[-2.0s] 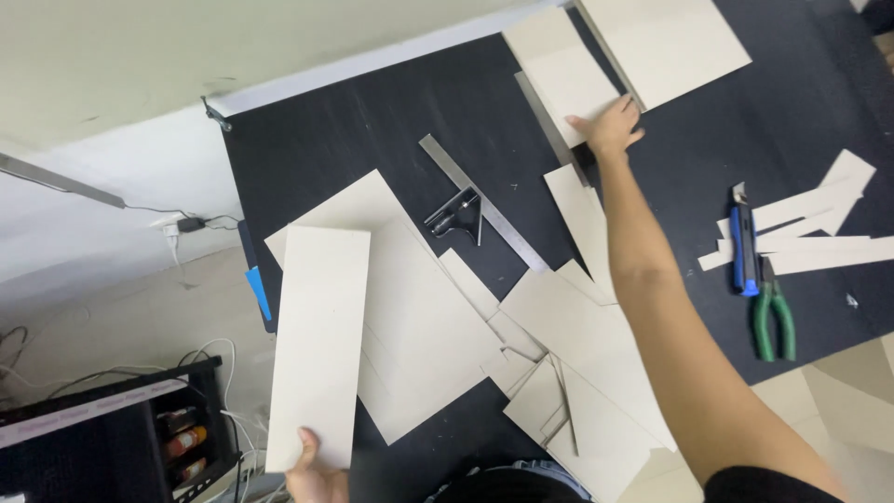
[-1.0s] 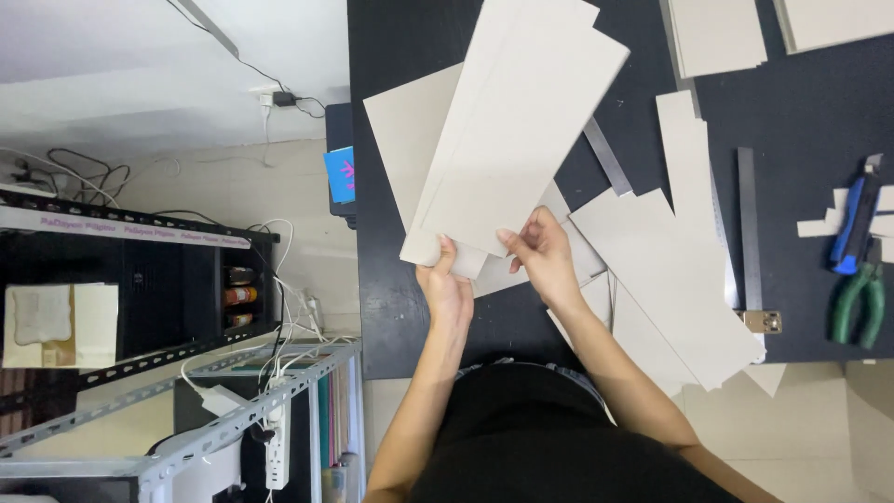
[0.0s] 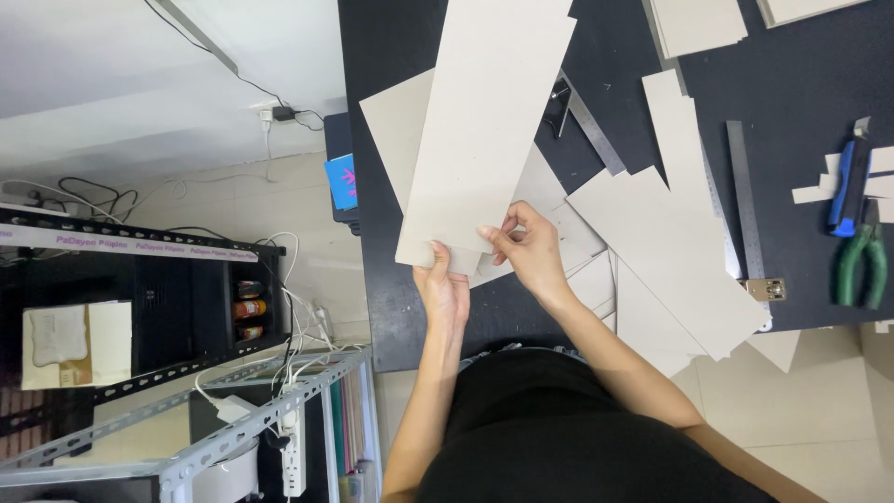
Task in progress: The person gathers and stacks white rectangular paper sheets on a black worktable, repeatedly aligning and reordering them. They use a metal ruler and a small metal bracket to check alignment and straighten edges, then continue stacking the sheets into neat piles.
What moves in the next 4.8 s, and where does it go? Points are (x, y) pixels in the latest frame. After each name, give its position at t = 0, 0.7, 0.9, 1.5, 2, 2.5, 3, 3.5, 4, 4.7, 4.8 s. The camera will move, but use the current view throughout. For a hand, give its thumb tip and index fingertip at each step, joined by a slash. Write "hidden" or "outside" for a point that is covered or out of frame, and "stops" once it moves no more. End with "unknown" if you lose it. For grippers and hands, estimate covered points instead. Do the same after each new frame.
long narrow white board: (430, 224) (438, 174) (431, 157) (577, 281) (671, 277) stops
white rectangular board: (492, 119) (506, 92) (673, 50) hidden hidden hidden hidden hidden hidden hidden hidden
wide white board: (492, 230) (492, 230) (492, 230) (492, 230) (492, 230) (460, 183) (412, 209) (407, 134) (444, 147) (476, 130) (475, 130)
steel ruler with tan stop bracket: (747, 224) (747, 224) (747, 224) (747, 224) (747, 224) (747, 224) (747, 224) (747, 224) (773, 170) (495, 151) (493, 151)
left hand: (431, 233)/(425, 218) (416, 229)/(405, 225) (400, 244)/(387, 234) (478, 256)/(475, 240) (489, 231)/(425, 214) (460, 232)/(423, 222) (429, 220)/(397, 205) (435, 218)/(417, 213) (462, 216)/(449, 206) (496, 217)/(468, 200) (495, 216)/(464, 200)
right hand: (484, 231)/(498, 234) (572, 169)/(574, 162) (724, 50)/(721, 43) (671, 267)/(656, 244) (749, 331)/(761, 333) (512, 201)/(521, 181) (474, 190)/(480, 160) (724, 254)/(761, 245) (813, 260)/(830, 253) (547, 248)/(550, 244) (546, 247)/(550, 244)

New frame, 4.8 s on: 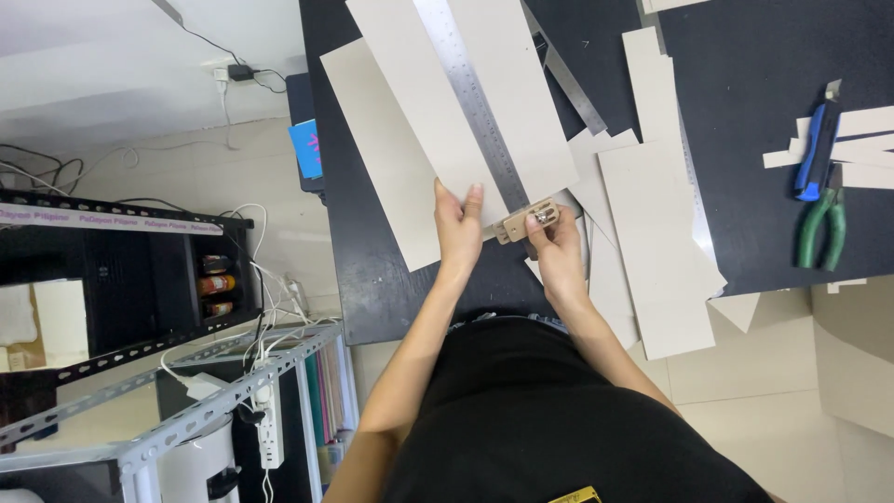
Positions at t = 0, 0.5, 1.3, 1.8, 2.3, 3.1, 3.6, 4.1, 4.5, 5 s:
wide white board: (454, 91) (407, 93) (401, 142) (409, 148) (376, 156) (559, 41) stops
wide white board: hidden hidden hidden hidden hidden (331, 163) (412, 143) (374, 151) (351, 140) (362, 127)
steel ruler with tan stop bracket: (475, 112) (687, 111) (743, 175) (743, 175) (743, 175) (743, 175) (743, 175) (743, 175) (743, 175) (730, 183)
combination square with black head: (562, 77) (562, 77) (515, 48) (471, 183) (478, 134) outside (407, 193) (426, 192) (518, 155) (514, 182)
left hand: (477, 183)/(444, 166) (428, 187)/(401, 172) (411, 218)/(397, 217) (409, 227)/(384, 220) (395, 225)/(362, 222) (352, 224)/(342, 222) (387, 215)/(350, 184) (367, 225)/(328, 204) (358, 224)/(316, 211) (377, 214)/(351, 198)
right hand: (529, 216)/(533, 213) (665, 201)/(690, 195) (574, 96)/(570, 63) (558, 174)/(542, 149) (542, 173)/(545, 157) (622, 14)/outside (548, 189)/(523, 163) (545, 197)/(528, 169) (545, 206)/(549, 187) (723, 241)/(762, 245)

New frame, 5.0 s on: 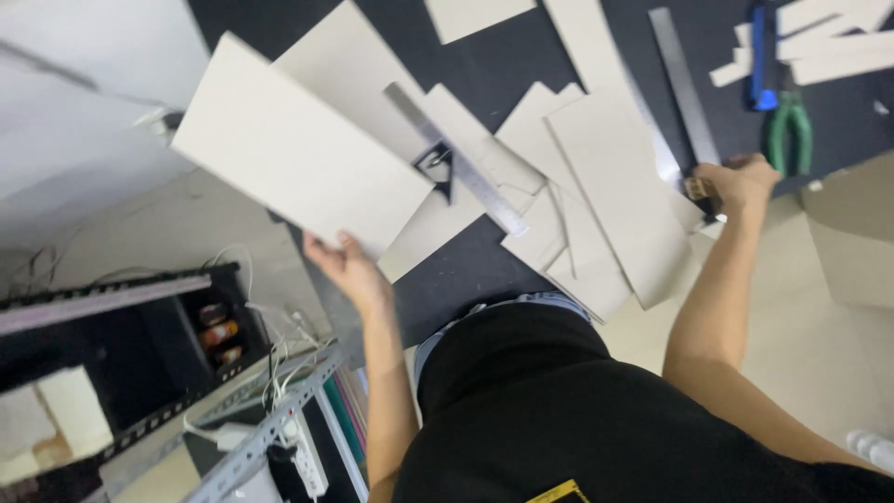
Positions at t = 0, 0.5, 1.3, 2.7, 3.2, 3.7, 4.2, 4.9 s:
long narrow white board: (619, 196) (619, 196) (619, 196) (619, 196) (619, 196) (604, 178) (554, 211) (553, 212)
wide white board: (300, 151) (363, 125) (406, 77) (479, 12) (479, 12) hidden hidden hidden
large white sheet: (356, 84) (356, 84) (356, 84) (332, 99) (335, 22) (347, 98) stops
steel ruler with tan stop bracket: (690, 109) (406, 159) (499, 105) (726, 140) stops
combination square with black head: (447, 161) (447, 161) (447, 161) (469, 122) (696, 81) (708, 86) stops
stack of assorted white board pieces: (524, 210) (524, 210) (524, 210) (524, 210) (524, 210) (524, 210) (502, 193) (479, 226)
left hand: (342, 234)/(312, 225) (394, 202)/(353, 188) (418, 151)/(384, 134) (283, 130)/(263, 119) (335, 80)/(287, 57) (507, 257)/(498, 246) (545, 275)/(499, 260) (565, 278)/(513, 254)
right hand: (698, 168)/(737, 162) (494, 214)/(529, 148) (548, 184)/(593, 131) (522, 179)/(528, 152) (709, 148)/(731, 124) (586, 181)/(643, 141) (552, 219)/(605, 167) (572, 249)/(596, 206)

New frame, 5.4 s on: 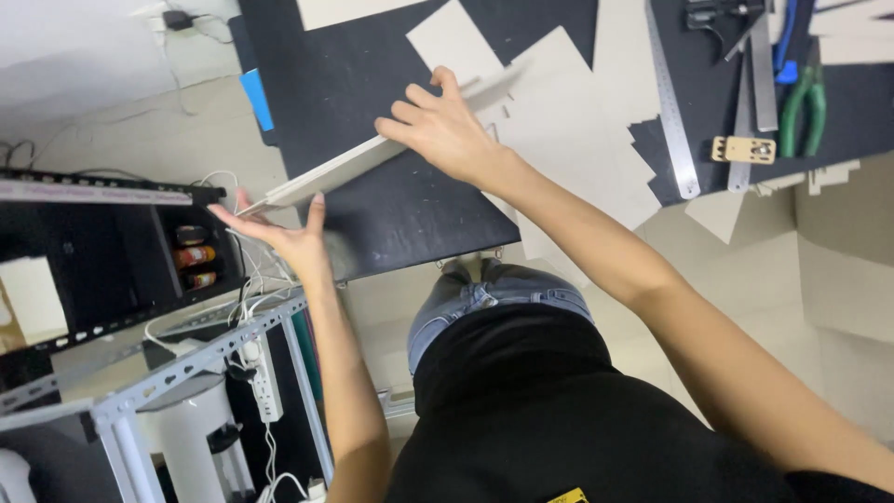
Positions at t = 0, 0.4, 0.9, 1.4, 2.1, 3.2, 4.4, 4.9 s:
long narrow white board: (356, 161) (391, 128) (374, 123) (356, 211) stops
stack of assorted white board pieces: (489, 98) (489, 98) (489, 98) (489, 98) (489, 98) (538, 150) (552, 119) (518, 114)
broad white board: (573, 154) (573, 154) (573, 154) (573, 154) (563, 156) (728, 116) outside outside
few medium white boards: hidden hidden hidden hidden hidden (572, 109) (689, 164) (746, 134)
left hand: (317, 191)/(214, 209) (331, 184)/(293, 168) (308, 199)/(282, 192) (321, 279)/(305, 291) (518, 219)/(514, 215) (555, 230)/(540, 231) (592, 198)/(553, 186) (499, 229)/(466, 198)
right hand: (426, 111)/(392, 126) (450, 103)/(484, 34) (473, 79)/(499, 40) (464, 86)/(499, 34) (587, 141)/(625, 125) (751, 155)/(781, 117) (714, 190)/(736, 180) (765, 172)/(800, 155)

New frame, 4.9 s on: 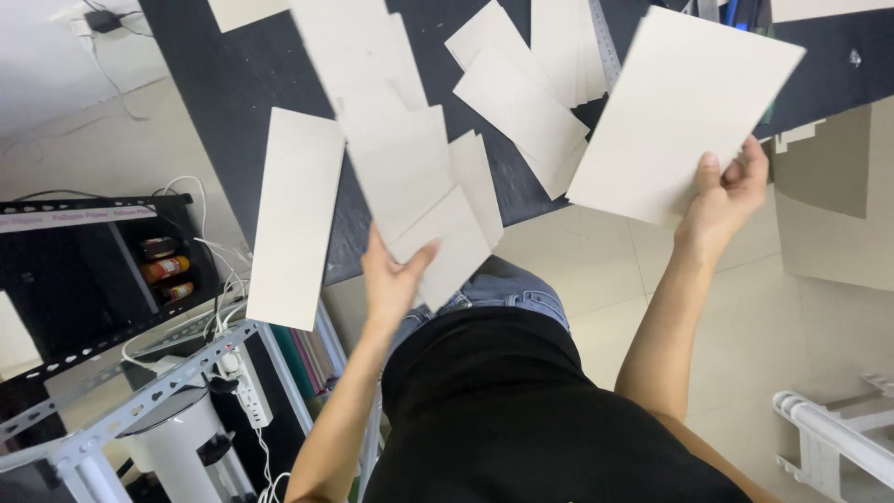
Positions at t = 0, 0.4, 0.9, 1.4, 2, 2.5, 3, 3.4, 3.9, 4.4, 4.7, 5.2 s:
stack of assorted white board pieces: (398, 154) (341, 152) (352, 105) (403, 122) (403, 130) (394, 130) (383, 151) (392, 120) (384, 150) (372, 147) (376, 116) (387, 110)
few medium white boards: (684, 119) (482, 121) (462, 57) (493, 103) (490, 100) (480, 118) (482, 112) (483, 108) (477, 143) (472, 148) (470, 133) (483, 102)
few small white board pieces: (520, 101) (520, 101) (520, 101) (520, 101) (520, 101) (520, 101) (520, 101) (520, 101) (520, 101) (520, 87) (517, 101) (444, 165)
left hand: (434, 245)/(400, 214) (373, 232)/(350, 191) (368, 169)/(336, 127) (425, 195)/(374, 133) (433, 194)/(396, 154) (425, 192)/(397, 162) (422, 195)/(402, 167) (428, 190)/(395, 156) (427, 199)/(408, 175) (426, 188)/(406, 167) (431, 187)/(405, 159) (413, 183)/(386, 143)
right hand: (707, 157)/(742, 137) (537, 142)/(549, 114) (508, 108)/(497, 82) (441, 182)/(489, 118) (447, 197)/(497, 125) (510, 170)/(511, 146) (415, 160)/(436, 157) (508, 156)/(513, 122) (487, 175)/(491, 147) (504, 137)/(569, 95) (528, 136)/(558, 115) (465, 177)/(476, 171)

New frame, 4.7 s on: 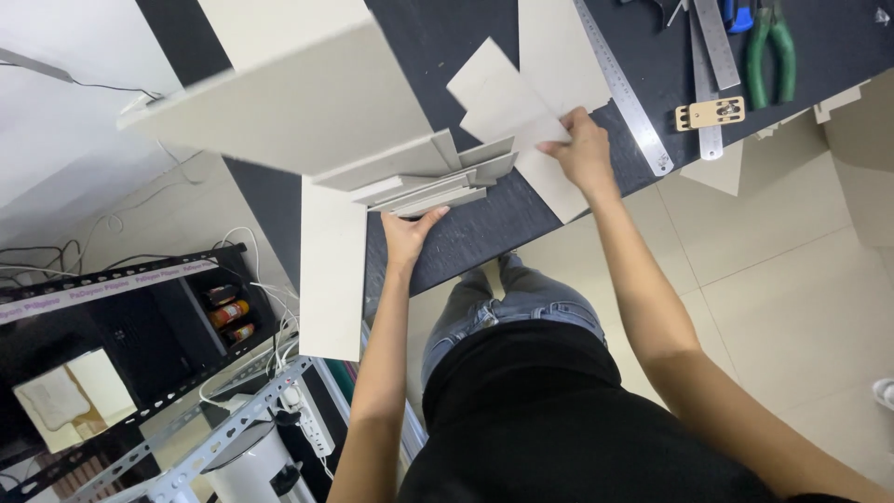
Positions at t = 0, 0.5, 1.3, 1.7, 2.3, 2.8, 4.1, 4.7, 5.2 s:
stack of assorted white board pieces: (391, 154) (402, 142) (416, 162) (428, 164) (425, 145) (498, 179) (510, 169) (491, 148) (520, 161)
few medium white boards: (485, 151) (488, 127) (498, 148) (504, 147) hidden hidden hidden hidden hidden
few small white board pieces: (520, 119) (437, 220) (416, 243) (430, 235) hidden hidden hidden hidden hidden
bunch of narrow white strips: (559, 53) (559, 53) (559, 53) (559, 53) (559, 53) (559, 53) (558, 57) (566, 10) (556, 11)
left hand: (452, 209)/(424, 186) (434, 208)/(405, 175) (453, 223)/(406, 188) (461, 220)/(420, 190) (489, 204)/(471, 167) (455, 204)/(419, 173) (570, 13)/outside (588, 10)/(527, 14) outside
right hand: (539, 147)/(565, 123) (480, 196)/(490, 189) (464, 244)/(475, 206) (463, 246)/(467, 216) (479, 215)/(515, 169) (549, 215)/(592, 181) (558, 205)/(586, 176) (570, 197)/(585, 171) (562, 200)/(578, 170)

